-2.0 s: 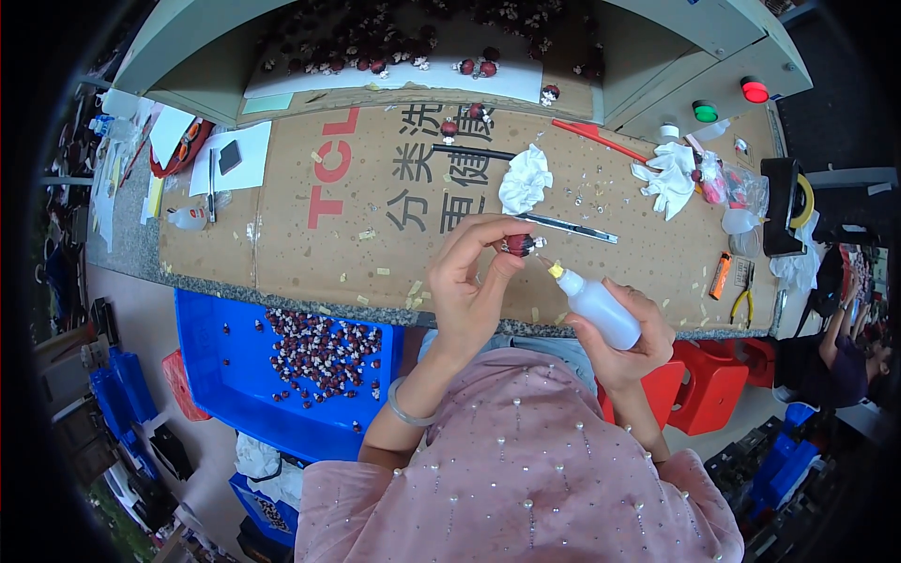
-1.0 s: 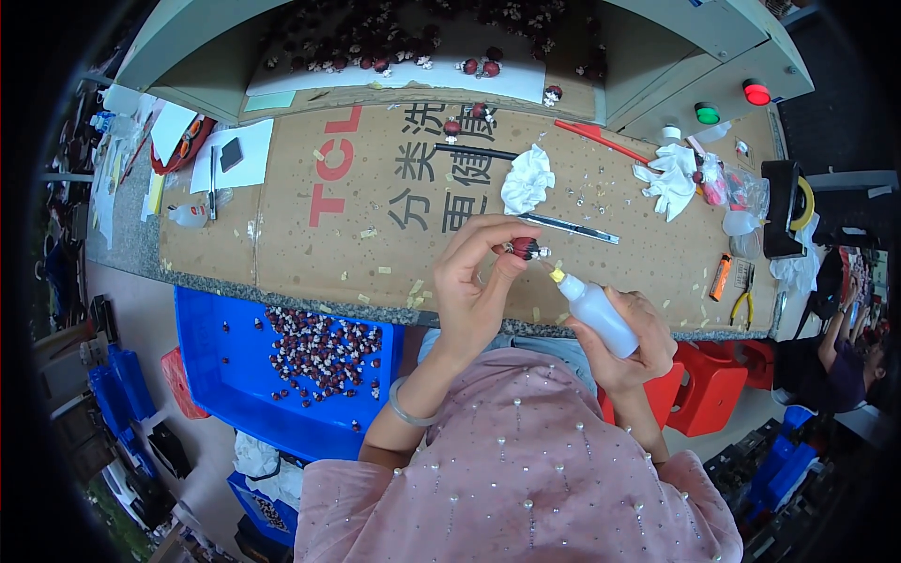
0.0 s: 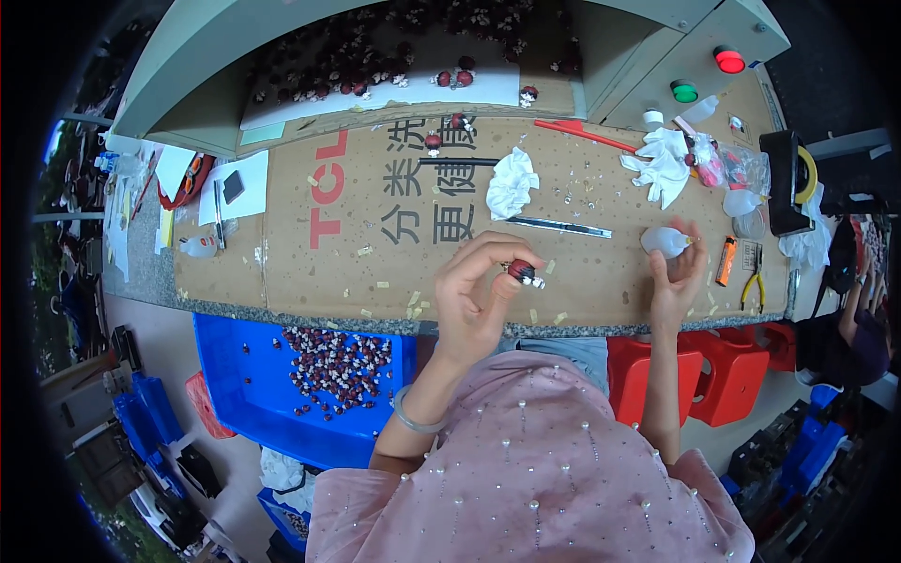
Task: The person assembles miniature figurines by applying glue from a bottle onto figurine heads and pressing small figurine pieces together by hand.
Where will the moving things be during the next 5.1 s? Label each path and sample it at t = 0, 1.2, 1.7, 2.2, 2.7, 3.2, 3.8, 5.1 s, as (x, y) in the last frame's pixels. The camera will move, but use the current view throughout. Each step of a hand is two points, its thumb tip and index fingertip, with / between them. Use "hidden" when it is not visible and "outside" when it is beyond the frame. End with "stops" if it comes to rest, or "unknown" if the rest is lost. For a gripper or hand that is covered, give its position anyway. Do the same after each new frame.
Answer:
small red-haired figurine: (524, 273) (544, 292) (539, 305) (537, 313) (537, 316) stops
left hand: (525, 273)/(530, 264) (542, 297)/(542, 270) (523, 299)/(533, 288) (530, 309)/(530, 301) (531, 309)/(527, 310) (534, 317)/(530, 316) (533, 319)/(527, 321) (530, 315)/(528, 308)
right hand: (658, 250)/(680, 227) (567, 304)/(566, 281) (559, 307)/(553, 301) (555, 311)/(561, 316) (552, 313)/(559, 318) (555, 319)/(558, 321) (552, 318)/(559, 326) (550, 314)/(551, 319)

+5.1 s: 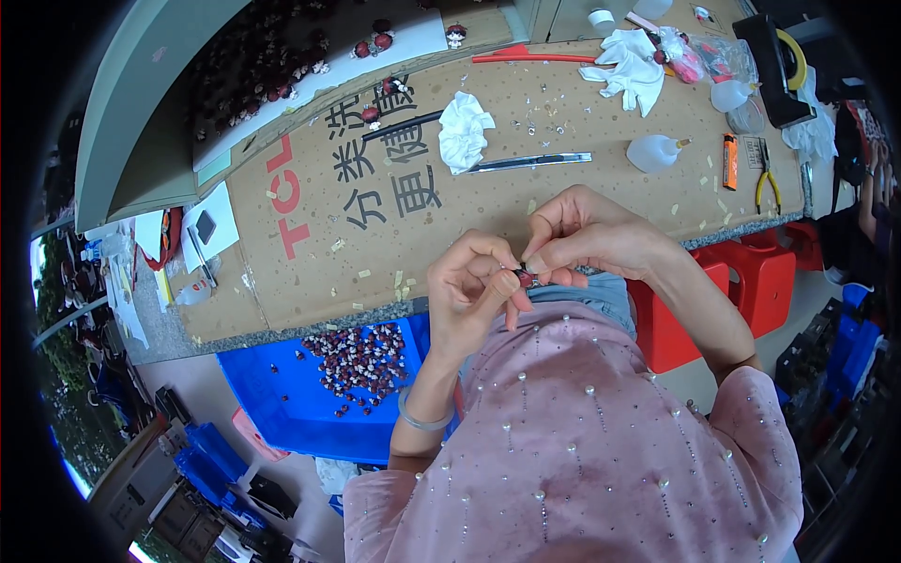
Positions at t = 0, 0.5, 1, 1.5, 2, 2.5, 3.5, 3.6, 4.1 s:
left hand: (515, 271)/(511, 263) (517, 269)/(509, 250) (516, 277)/(502, 252) (509, 273)/(501, 260) (507, 268)/(504, 264) (506, 271)/(503, 267) (519, 286)/(508, 285) (519, 285)/(508, 285) (513, 289)/(500, 282)
right hand: (536, 265)/(538, 271) (537, 268)/(537, 271) (538, 287)/(537, 283) (527, 271)/(536, 272) (526, 266)/(538, 268) (527, 269)/(540, 269) (540, 294)/(544, 280) (541, 294)/(544, 280) (533, 282)/(540, 280)

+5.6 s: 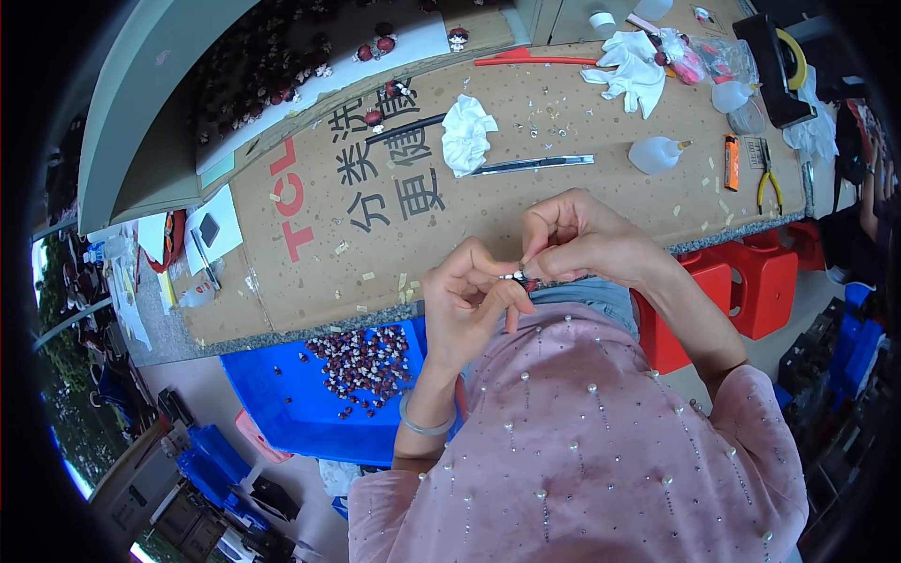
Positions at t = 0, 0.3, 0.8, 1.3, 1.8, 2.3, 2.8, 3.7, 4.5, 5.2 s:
small red-haired figurine: (520, 279) (516, 275) (506, 247) (523, 242) (524, 248) (518, 253) (513, 259) (512, 261) (518, 267) (530, 254)
left hand: (520, 277)/(508, 280) (517, 271)/(505, 275) (488, 250)/(486, 252) (518, 257)/(487, 213) (529, 260)/(514, 214) (516, 259)/(510, 221) (518, 262)/(502, 228) (518, 264)/(511, 234) (530, 269)/(514, 237) (545, 253)/(528, 220)
right hand: (538, 274)/(542, 266) (535, 269)/(539, 263) (517, 267)/(511, 228) (527, 260)/(519, 223) (529, 255)/(524, 234) (527, 254)/(524, 237) (515, 269)/(521, 245) (513, 282)/(518, 250) (524, 282)/(524, 255) (537, 259)/(532, 238)

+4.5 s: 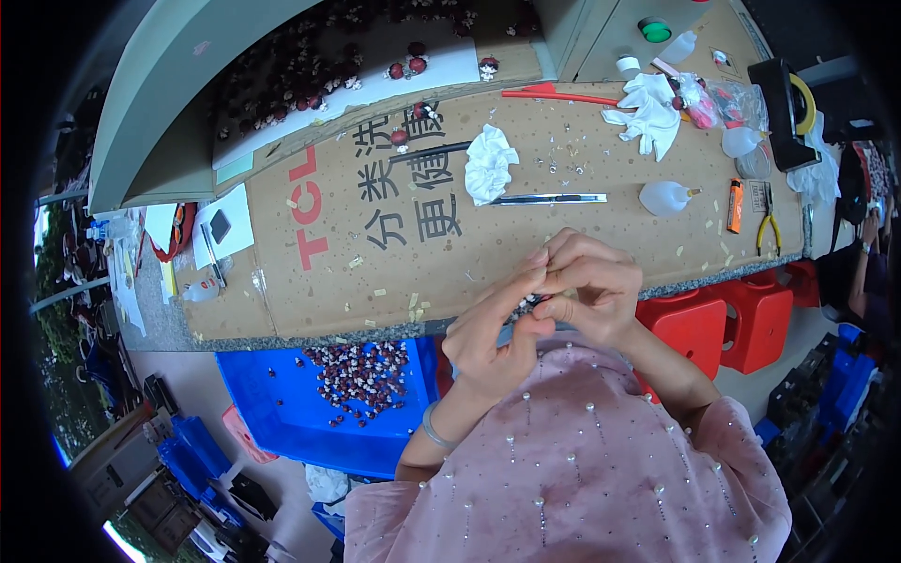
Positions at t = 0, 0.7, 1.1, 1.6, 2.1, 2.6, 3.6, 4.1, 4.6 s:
small red-haired figurine: (532, 300) (543, 288) (534, 290) (531, 287) (532, 282) (528, 280) (533, 293) (532, 289) (520, 290)
left hand: (544, 302)/(531, 272) (557, 288)/(545, 256) (541, 295)/(535, 261) (536, 295)/(529, 260) (507, 290)/(486, 255) (508, 286)/(500, 281) (513, 289)/(511, 290) (517, 291)/(511, 286) (518, 300)/(525, 271)
right hand: (536, 314)/(539, 289) (549, 293)/(547, 273) (533, 299)/(540, 277) (525, 303)/(535, 275) (529, 299)/(533, 266) (522, 307)/(523, 264) (530, 306)/(532, 282) (531, 302)/(534, 278) (526, 308)/(526, 268)

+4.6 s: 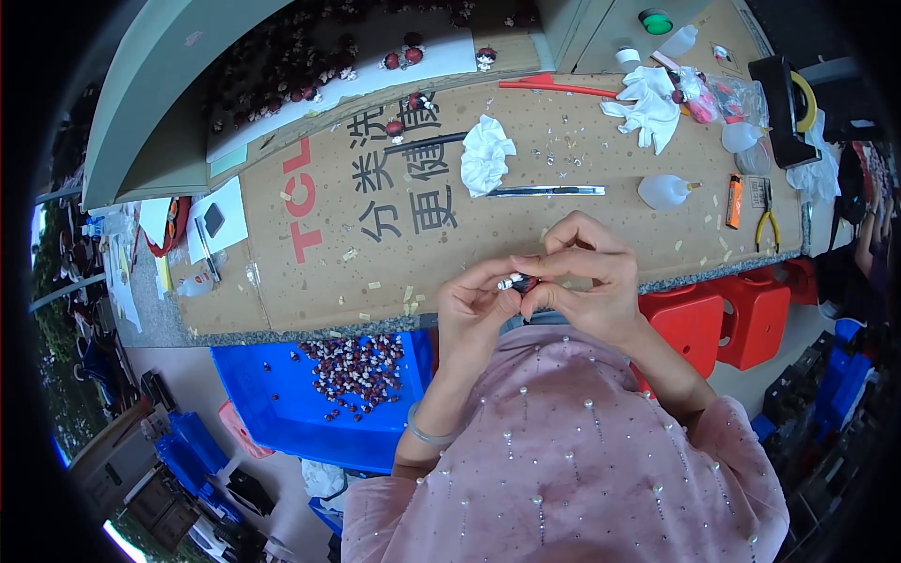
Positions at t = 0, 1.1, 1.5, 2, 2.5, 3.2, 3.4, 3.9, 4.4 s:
small red-haired figurine: (517, 283) (520, 281) (521, 278) (526, 277) (525, 274) (515, 265) stops
left hand: (515, 293)/(522, 263) (524, 288)/(537, 276) (520, 283)/(537, 273) (511, 280)/(536, 263) (515, 282)/(537, 259) (506, 267)/(529, 253) (520, 271)/(525, 248) (530, 274)/(512, 241) (527, 274)/(513, 245)
right hand: (523, 301)/(523, 260) (536, 280)/(534, 271) (536, 275)/(539, 268) (538, 256)/(534, 259) (546, 238)/(538, 250) (547, 236)/(539, 246) (547, 237)/(535, 241) (536, 254)/(528, 245) (541, 257)/(539, 254)

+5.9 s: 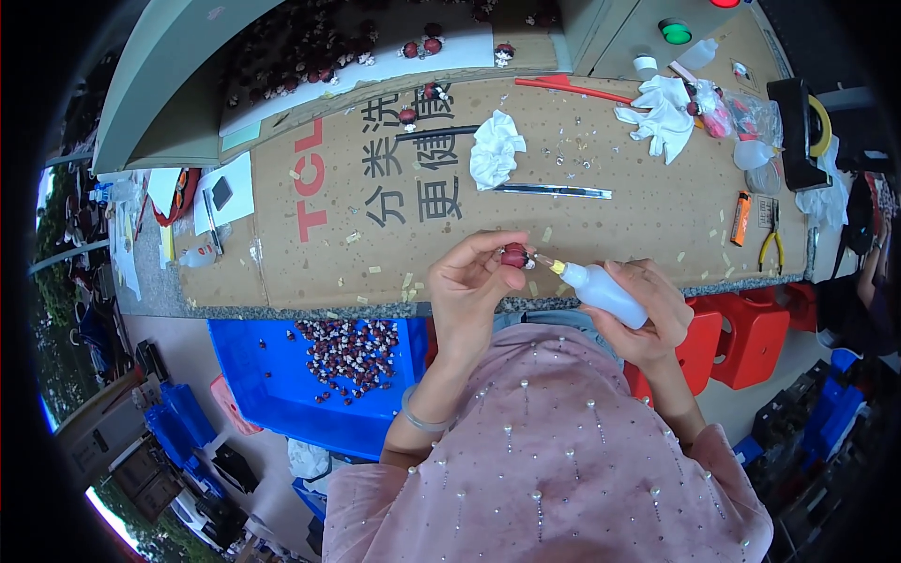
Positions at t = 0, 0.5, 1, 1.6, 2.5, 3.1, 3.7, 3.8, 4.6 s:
small red-haired figurine: (517, 256) (515, 257) (515, 257) (515, 255) (513, 270) (509, 270) (519, 279) (518, 278) (510, 269)
translucent glue bottle with yellow nozzle: (604, 293) (601, 292) (601, 291) (604, 292) (655, 196) stops
left hand: (523, 269)/(518, 232) (523, 269)/(519, 235) (522, 267)/(520, 235) (525, 269)/(519, 233) (508, 277)/(517, 257) (488, 271)/(513, 260) (536, 280)/(531, 269) (534, 280)/(530, 270) (526, 271)/(519, 259)
right hand: (589, 302)/(612, 266) (587, 298)/(608, 265) (589, 298)/(610, 264) (589, 298)/(611, 263) (643, 204)/(657, 180) (661, 224)/(713, 192) (565, 289)/(574, 268) (540, 296)/(545, 282) (529, 287)/(527, 275)

